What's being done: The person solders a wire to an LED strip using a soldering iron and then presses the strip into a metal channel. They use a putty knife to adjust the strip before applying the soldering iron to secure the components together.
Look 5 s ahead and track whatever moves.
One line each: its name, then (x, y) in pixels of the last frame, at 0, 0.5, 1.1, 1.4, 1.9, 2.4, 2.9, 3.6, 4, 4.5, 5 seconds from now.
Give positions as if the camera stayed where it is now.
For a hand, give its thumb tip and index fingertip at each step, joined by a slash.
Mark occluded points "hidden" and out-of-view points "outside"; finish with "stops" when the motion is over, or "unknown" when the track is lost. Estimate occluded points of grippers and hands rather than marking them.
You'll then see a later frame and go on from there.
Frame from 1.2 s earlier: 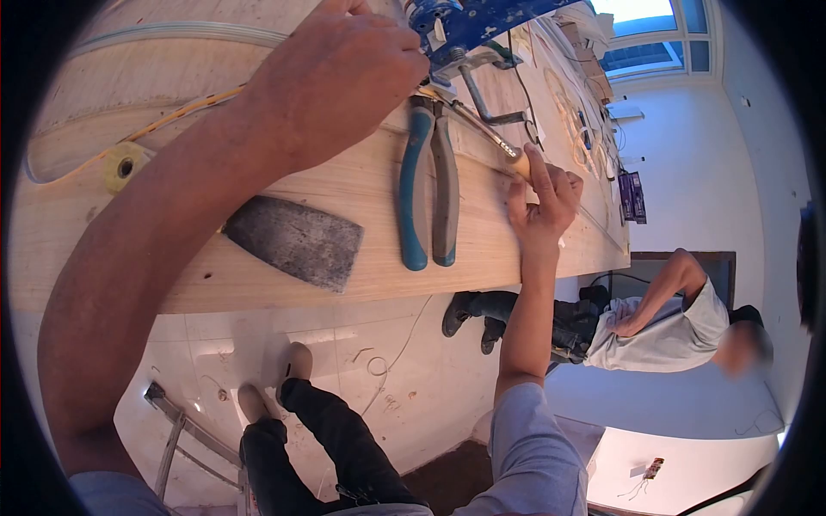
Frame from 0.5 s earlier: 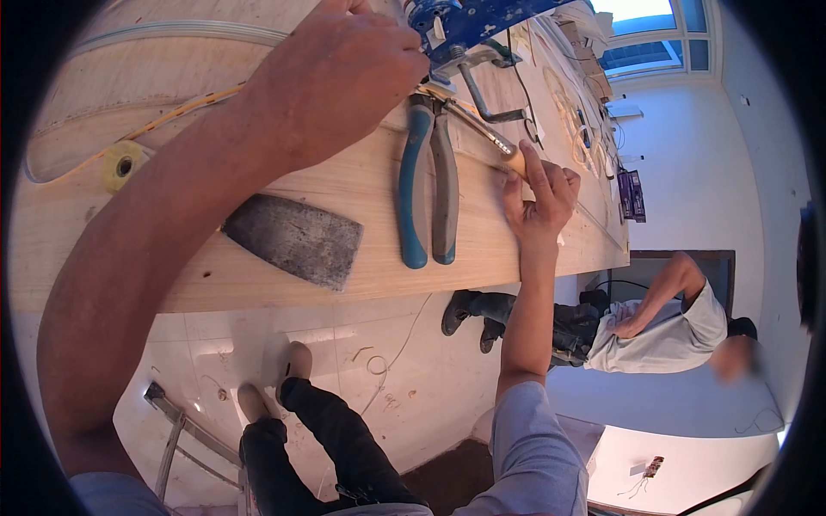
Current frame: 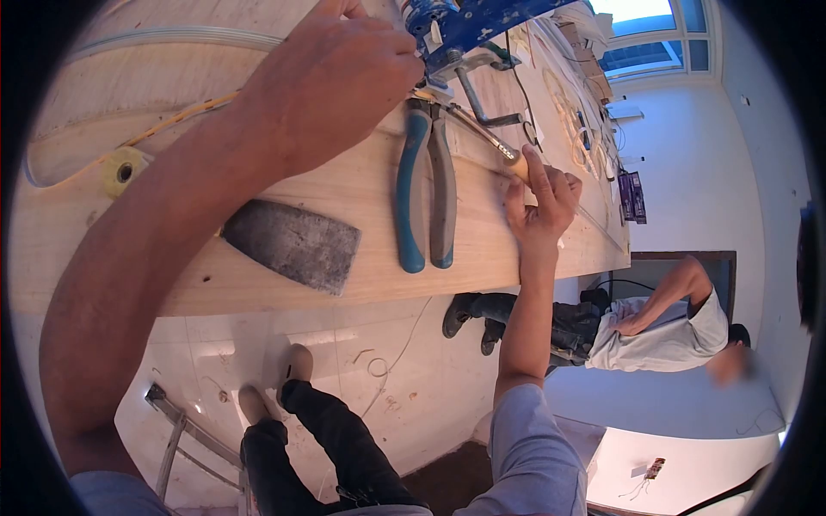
soldering iron with wooden handle: (503, 150) (514, 150) (504, 151) (507, 153) (526, 183) (521, 181) (518, 176) stops
small coil of solder wire: hidden hidden (396, 91) (383, 89) (383, 68) (344, 38) (316, 32) stops
left hand: (401, 92)/(400, 80) (411, 72)/(412, 63) (410, 81)/(410, 71) (404, 77)/(409, 65) (399, 48)/(402, 31) (349, 12)/outside (402, 89)/(410, 54) (389, 78)/(398, 61) (382, 81)/(400, 61) (399, 69)/(403, 44) (391, 112)/(392, 79)
right hand: (515, 179)/(526, 150) (528, 177)/(537, 154) (525, 174)/(534, 148) (525, 175)/(534, 146) (533, 208)/(547, 185) (523, 206)/(536, 189) (526, 203)/(536, 186) (523, 207)/(537, 186) (523, 208)/(536, 184) (518, 206)/(530, 186) (520, 202)/(528, 186)

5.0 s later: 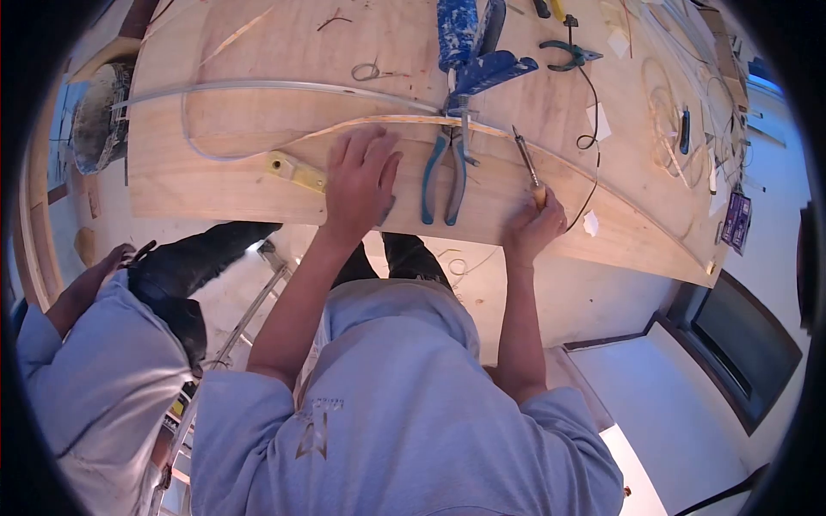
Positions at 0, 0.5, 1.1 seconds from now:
left hand: (398, 155)/(396, 137) (402, 126)/(406, 110) (400, 123)/(405, 108)

